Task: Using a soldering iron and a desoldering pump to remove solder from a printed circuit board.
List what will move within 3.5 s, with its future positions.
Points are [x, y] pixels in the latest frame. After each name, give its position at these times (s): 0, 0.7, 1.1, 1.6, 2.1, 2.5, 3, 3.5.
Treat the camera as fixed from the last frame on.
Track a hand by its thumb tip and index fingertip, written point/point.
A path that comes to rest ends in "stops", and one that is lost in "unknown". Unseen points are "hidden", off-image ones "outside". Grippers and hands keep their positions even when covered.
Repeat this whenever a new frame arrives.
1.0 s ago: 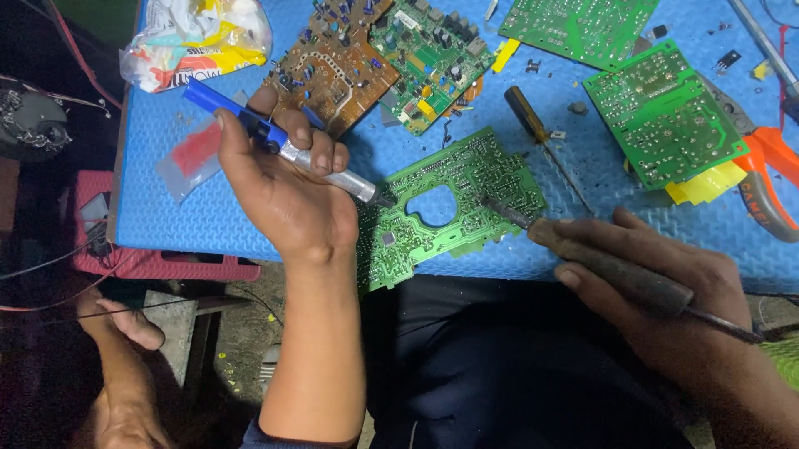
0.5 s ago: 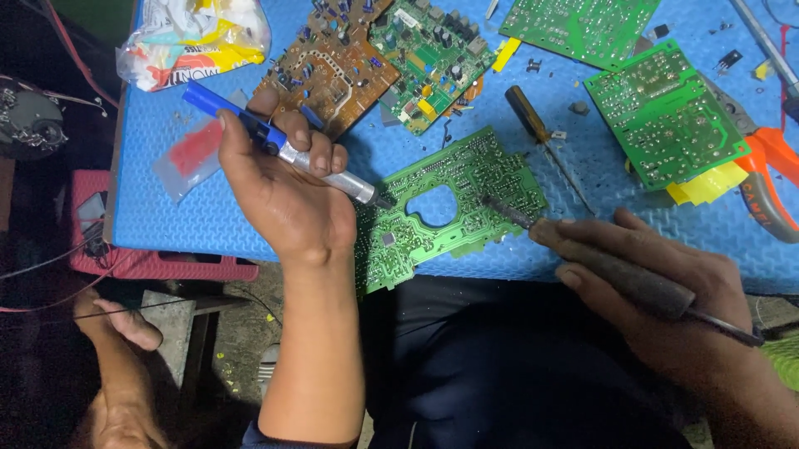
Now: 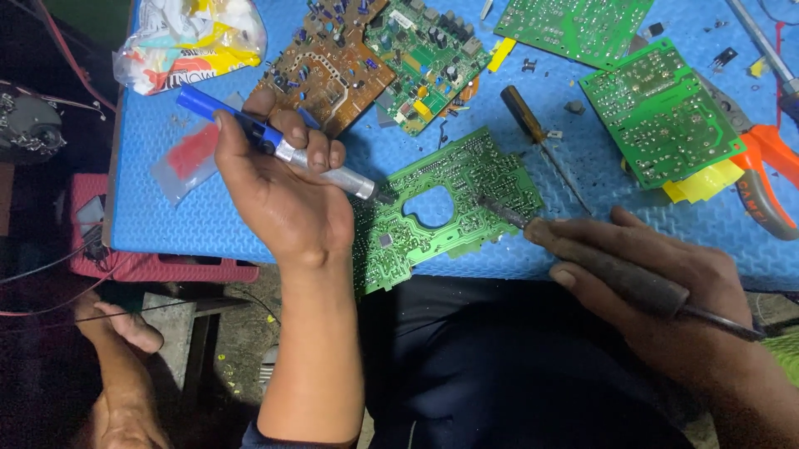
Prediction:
blue and silver desoldering pump: [285, 147] [309, 125] [364, 118] [386, 116] [416, 106] [358, 113] [297, 144] [326, 245]
soldering iron: [592, 259] [590, 259] [590, 258] [590, 256] [587, 256] [589, 254] [624, 236] outside
left hand: [221, 123]/[269, 101] [285, 104]/[277, 63] [365, 101]/[340, 56] [397, 101]/[371, 53] [445, 105]/[427, 50] [363, 96]/[338, 50] [295, 119]/[290, 75] [367, 279]/[325, 201]
right hand: [561, 271]/[549, 222] [562, 276]/[540, 234] [560, 274]/[540, 228] [560, 273]/[537, 230] [561, 275]/[542, 232] [561, 265]/[540, 220] [598, 247]/[593, 202] outside

